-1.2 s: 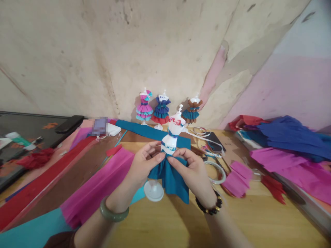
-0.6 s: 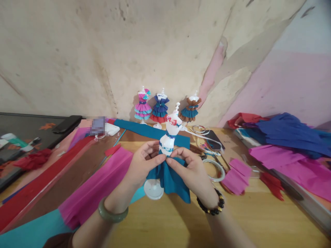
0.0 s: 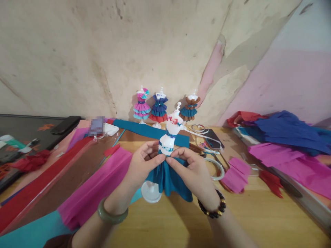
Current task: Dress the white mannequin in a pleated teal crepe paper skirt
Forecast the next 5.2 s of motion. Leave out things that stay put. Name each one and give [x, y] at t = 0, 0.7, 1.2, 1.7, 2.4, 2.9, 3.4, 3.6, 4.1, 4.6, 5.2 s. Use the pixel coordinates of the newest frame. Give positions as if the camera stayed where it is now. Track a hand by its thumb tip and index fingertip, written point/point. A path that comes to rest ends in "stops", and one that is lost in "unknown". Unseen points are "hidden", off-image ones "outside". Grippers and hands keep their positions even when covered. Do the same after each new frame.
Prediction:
white miniature mannequin: [167, 144] [164, 143] [164, 144] [165, 145] [155, 137] [156, 137] [165, 146] [165, 147] [167, 149] stops
teal crepe paper skirt: [170, 177] [169, 178] [170, 182] [169, 183] [157, 161] [155, 163] [166, 185] [167, 186] [169, 191] stops
left hand: [165, 156]/[159, 144] [164, 155]/[158, 143] [162, 155]/[155, 138] [165, 157]/[159, 139] [155, 144]/[150, 135] [154, 145]/[151, 135] [163, 157]/[160, 139] [162, 158]/[159, 138] [162, 161]/[158, 138] [163, 162]/[157, 136] [165, 162]/[157, 134]
right hand: [168, 158]/[171, 160] [168, 158]/[168, 158] [168, 161]/[165, 162] [168, 162]/[170, 161] [166, 176]/[154, 168] [159, 187]/[151, 183] [167, 167]/[170, 169] [168, 167]/[169, 170] [166, 167]/[166, 170] [167, 165]/[169, 170] [169, 164]/[171, 170]

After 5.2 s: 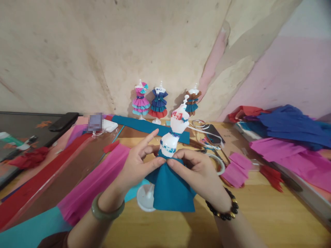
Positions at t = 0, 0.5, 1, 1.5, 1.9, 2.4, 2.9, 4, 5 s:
white miniature mannequin: [169, 145] [169, 146] [170, 148] [158, 135] [157, 134] [156, 133] [159, 135] [138, 128] [141, 129]
teal crepe paper skirt: [171, 186] [173, 187] [171, 190] [160, 161] [156, 159] [156, 156] [165, 167] [154, 149] [154, 151]
left hand: [165, 158]/[157, 130] [166, 160]/[157, 130] [164, 159]/[160, 131] [157, 140]/[149, 131] [154, 140]/[149, 132] [153, 138]/[147, 131] [156, 141]/[147, 128] [141, 135]/[133, 129] [143, 135]/[137, 129]
right hand: [168, 160]/[170, 166] [168, 162]/[170, 168] [166, 163]/[175, 168] [163, 176]/[160, 159] [157, 181]/[152, 182] [153, 180]/[151, 182] [176, 165]/[179, 172] [152, 165]/[150, 170] [154, 168]/[159, 183]

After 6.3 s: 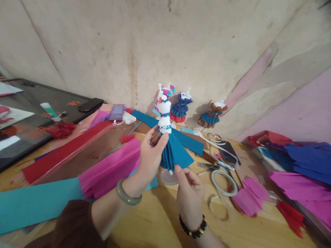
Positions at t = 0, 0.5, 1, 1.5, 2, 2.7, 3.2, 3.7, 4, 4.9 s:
white miniature mannequin: [165, 126] [166, 126] [162, 122] [182, 137] [195, 149] [192, 149] [195, 149] stops
teal crepe paper skirt: [175, 152] [175, 152] [171, 149] [180, 172] [194, 185] [193, 187] stops
left hand: [168, 133]/[161, 127] [168, 132]/[162, 127] [164, 129]/[159, 122] [180, 144]/[177, 133] [188, 160]/[190, 139] [190, 162]/[190, 141] [189, 164]/[190, 140] [191, 165]/[192, 141] [191, 166]/[193, 141] [194, 165]/[194, 144]
right hand: [176, 167]/[175, 180] [170, 166]/[175, 160] [170, 166]/[170, 170] [214, 168]/[208, 175] [198, 167]/[197, 167] [194, 166]/[194, 168] [196, 169]/[191, 169] [196, 169]/[193, 169] [197, 167]/[196, 168] [196, 165]/[195, 169]

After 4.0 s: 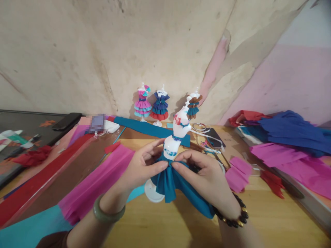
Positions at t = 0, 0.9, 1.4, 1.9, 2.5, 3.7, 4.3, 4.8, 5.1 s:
white miniature mannequin: [171, 148] [171, 149] [150, 133] [152, 135] [154, 137] [166, 155] [163, 151] stops
teal crepe paper skirt: [175, 184] [174, 185] [156, 159] [155, 161] [155, 169] [168, 193] [166, 187] stops
left hand: [168, 164]/[167, 139] [170, 162]/[169, 142] [153, 140]/[151, 134] [154, 141]/[152, 135] [155, 145]/[154, 135] [162, 170]/[161, 144] [159, 161]/[164, 143] [163, 161]/[168, 147] [162, 160]/[167, 149]
right hand: [174, 163]/[174, 165] [173, 162]/[173, 166] [164, 178]/[161, 162] [160, 181]/[150, 179] [170, 176]/[159, 173] [163, 173]/[170, 171] [169, 165]/[168, 167] [171, 165]/[169, 168] [172, 164]/[171, 166]

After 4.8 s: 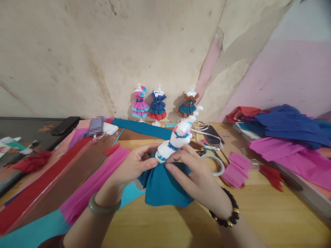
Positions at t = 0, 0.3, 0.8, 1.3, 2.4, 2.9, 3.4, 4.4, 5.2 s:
white miniature mannequin: [164, 152] [163, 150] [164, 147] [169, 148] [169, 146] [169, 145] [169, 145] [169, 144] [171, 146]
teal crepe paper skirt: [165, 185] [167, 186] [167, 190] [170, 185] [168, 183] [170, 184] [170, 186] [174, 184] [175, 189]
right hand: [169, 164]/[167, 167] [170, 162]/[169, 165] [168, 165]/[166, 165] [170, 162]/[171, 163] [169, 160]/[170, 163] [169, 160]/[172, 158] [170, 166]/[166, 166] [172, 163]/[171, 163] [171, 162]/[170, 172]

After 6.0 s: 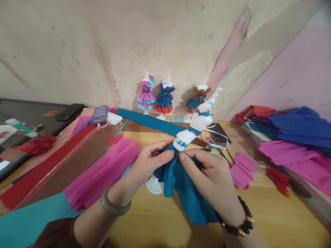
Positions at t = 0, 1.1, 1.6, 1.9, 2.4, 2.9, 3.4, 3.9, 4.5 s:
white miniature mannequin: [183, 141] [167, 128] [168, 130] [165, 129] [168, 128] [178, 136] [180, 138] [174, 134] [173, 134]
teal crepe paper skirt: [182, 184] [170, 159] [168, 154] [166, 153] [165, 159] [177, 178] [177, 176] [178, 176] [183, 181]
left hand: [175, 151]/[178, 141] [161, 140]/[164, 142] [165, 138]/[164, 147] [163, 136]/[162, 147] [166, 137]/[164, 143] [173, 146]/[175, 139] [176, 149]/[178, 145] [171, 144]/[172, 141] [169, 145]/[171, 140]
right hand: [181, 155]/[179, 165] [169, 173]/[172, 154] [169, 170]/[160, 163] [167, 175]/[160, 173] [173, 169]/[168, 165] [179, 151]/[180, 156] [178, 150]/[180, 157] [179, 151]/[174, 153] [175, 152]/[172, 153]

